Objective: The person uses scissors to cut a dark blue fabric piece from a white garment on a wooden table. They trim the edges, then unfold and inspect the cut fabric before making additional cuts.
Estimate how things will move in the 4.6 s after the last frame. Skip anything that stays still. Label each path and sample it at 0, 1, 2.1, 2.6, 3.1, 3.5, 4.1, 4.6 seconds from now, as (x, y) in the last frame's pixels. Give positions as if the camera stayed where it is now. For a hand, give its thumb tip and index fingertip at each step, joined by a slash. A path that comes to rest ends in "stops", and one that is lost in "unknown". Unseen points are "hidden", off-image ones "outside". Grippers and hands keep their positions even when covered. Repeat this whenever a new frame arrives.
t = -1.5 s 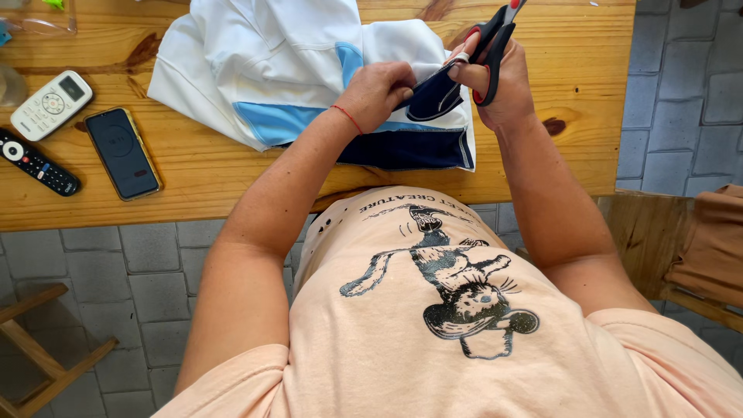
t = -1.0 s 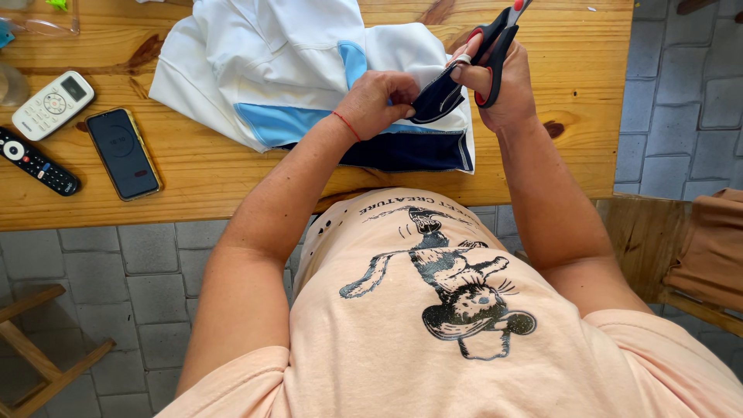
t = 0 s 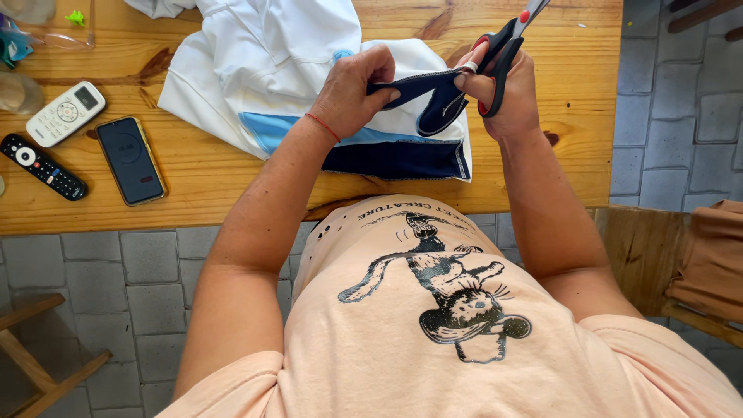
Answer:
black and red scissors: (515, 30) (491, 26) (452, 27) (443, 112) (442, 130) (438, 129) (432, 121) (424, 106)
white garment with blue panels: (331, 91) (313, 92) (300, 88) (299, 85) (302, 86) stops
left hand: (393, 95)/(382, 85) (376, 70)/(379, 68) (391, 74)/(382, 68) (381, 62)/(375, 57) (380, 65)/(375, 64) (381, 66)/(373, 63) (378, 74)/(371, 71) (377, 84)/(377, 82)
right hand: (455, 79)/(467, 72) (425, 75)/(442, 59) (397, 84)/(414, 71) (430, 163)/(464, 137) (431, 171)/(453, 160) (429, 170)/(447, 162) (421, 163)/(456, 156) (414, 150)/(456, 136)

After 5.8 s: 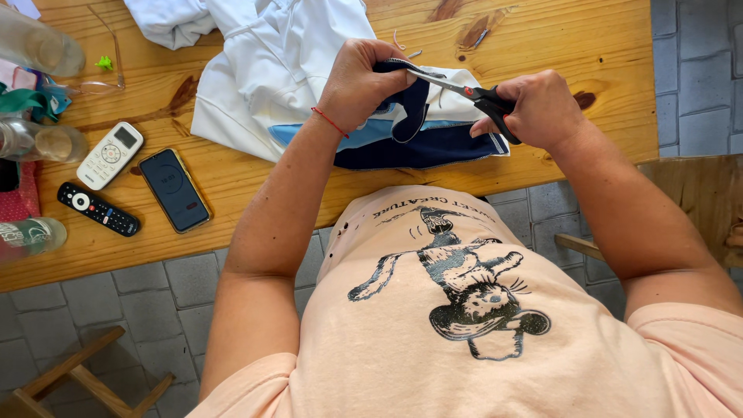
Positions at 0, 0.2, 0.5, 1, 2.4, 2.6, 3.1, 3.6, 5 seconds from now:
black and red scissors: (475, 95) (473, 95) (460, 89) (464, 90) (493, 16) (506, 17) (526, 16) (493, 43) (503, 34)
left hand: (415, 75)/(415, 77) (418, 75)/(413, 80) (423, 85)/(428, 81) (424, 84)/(421, 90) (380, 98)/(387, 106) (362, 112)/(368, 113) (312, 21)/(316, 17) (395, 102)/(395, 95) (382, 80)/(374, 75)
right hand: (470, 131)/(515, 114) (467, 135)/(507, 116) (456, 136)/(496, 108) (461, 130)/(503, 110) (445, 73)/(461, 55) (455, 71)/(471, 51) (473, 65)/(491, 52) (458, 88)/(471, 76) (462, 79)/(477, 67)

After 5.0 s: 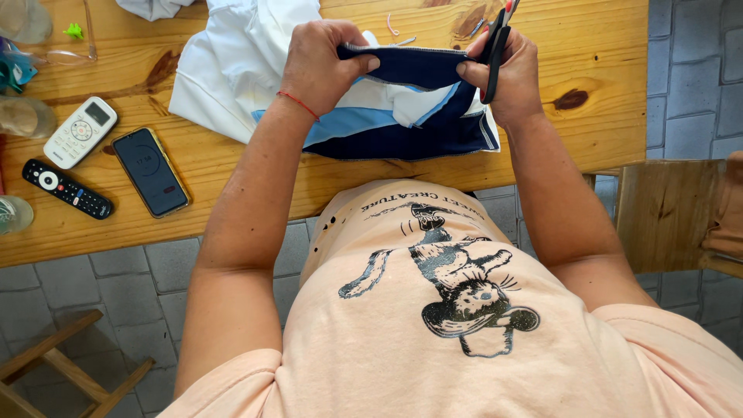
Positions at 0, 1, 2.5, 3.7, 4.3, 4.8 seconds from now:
black and red scissors: (503, 22) (469, 44) (475, 60) (479, 111) (467, 105) (457, 96)
left hand: (375, 63)/(366, 58) (425, 72)/(425, 72) (419, 76)/(407, 76) (418, 75)/(408, 66) (419, 87)/(411, 76) (421, 90)/(418, 87)
right hand: (458, 67)/(473, 55) (427, 84)/(444, 73) (436, 92)/(454, 83) (475, 148)/(501, 138) (460, 141)/(491, 129) (450, 136)/(490, 115)

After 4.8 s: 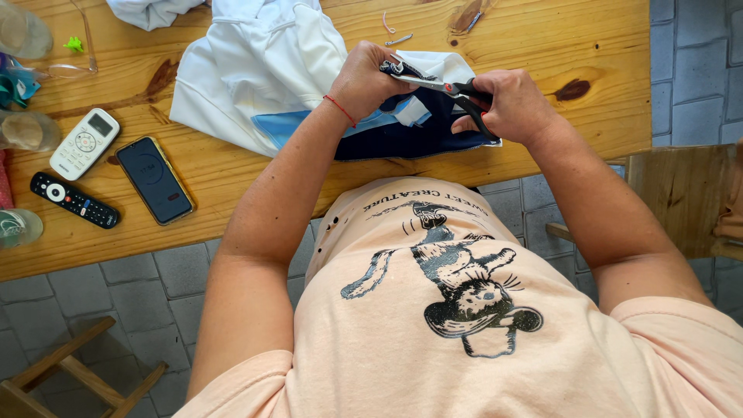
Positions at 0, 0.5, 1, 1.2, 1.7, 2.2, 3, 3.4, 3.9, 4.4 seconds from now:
black and red scissors: (455, 91) (463, 89) (470, 95) (463, 90) (457, 85) (474, 91) (460, 84) (460, 84) (476, 91) (463, 88)
right hand: (449, 131)/(489, 108) (457, 127)/(496, 108) (463, 129)/(500, 114) (457, 130)/(499, 109) (454, 126)/(495, 103) (468, 127)/(517, 108) (455, 128)/(496, 102) (458, 124)/(502, 102) (469, 126)/(516, 108) (460, 130)/(501, 105)

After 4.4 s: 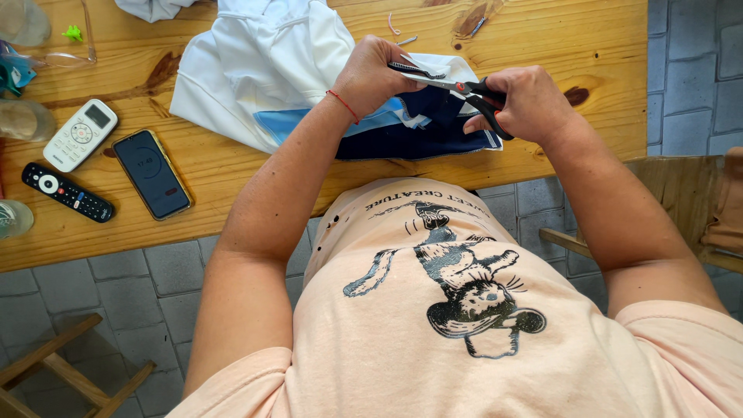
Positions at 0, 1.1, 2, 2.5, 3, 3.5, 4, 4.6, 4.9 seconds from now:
black and red scissors: (466, 89) (482, 91) (501, 91) (507, 89) (511, 87) (511, 87) (509, 85) (511, 86) (516, 86)
white garment with blue panels: (327, 81) (326, 80) (331, 80) (324, 83) (323, 86) (320, 91) (314, 93) (323, 90) (324, 88)
left hand: (426, 86)/(427, 74) (414, 77)/(419, 69) (349, 57)/(349, 34) (350, 38)/(354, 29) (365, 75)/(341, 50) (313, 47)/(324, 41) (358, 86)/(341, 84) (352, 74)/(347, 73) (363, 66)/(356, 66)
right hand: (461, 131)/(503, 108) (478, 123)/(517, 109) (490, 125)/(528, 114) (495, 121)/(538, 116) (494, 122)/(541, 116) (495, 122)/(549, 114) (494, 121)/(546, 113) (496, 122)/(546, 115) (500, 122)/(550, 116)

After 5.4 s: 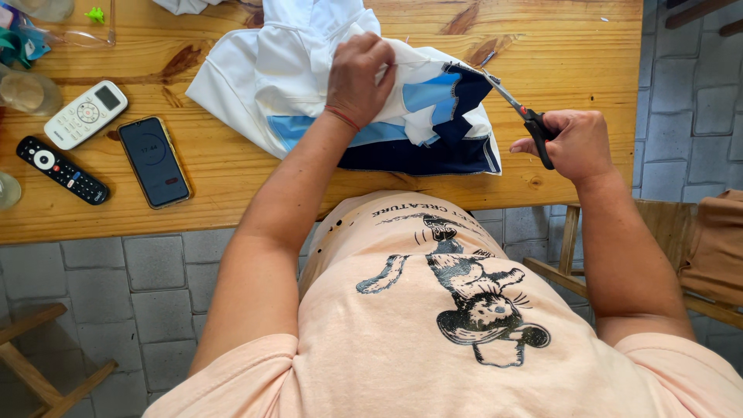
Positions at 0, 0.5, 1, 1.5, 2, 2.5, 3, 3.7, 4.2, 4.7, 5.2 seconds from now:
black and red scissors: (527, 115) (521, 113) (520, 114) (508, 118) (502, 117) (496, 116) (496, 115) (487, 104) (488, 102) (496, 105) (500, 109)
left hand: (392, 65)/(388, 64) (400, 75)/(400, 44) (397, 54)/(399, 54) (440, 85)/(420, 75) (434, 66)/(433, 69) (447, 84)/(440, 75) (446, 85)/(436, 72) (442, 89)/(433, 77) (447, 88)/(435, 72) (447, 84)/(440, 75) (444, 84)/(433, 72)
right hand: (508, 147)/(553, 146) (503, 144)/(544, 144) (503, 147)/(539, 144) (497, 149)/(542, 142) (490, 148)/(536, 141) (485, 148)/(530, 141) (486, 152)/(526, 142) (483, 144)/(518, 128) (481, 142)/(530, 123) (488, 138)/(535, 127) (491, 142)/(539, 129)

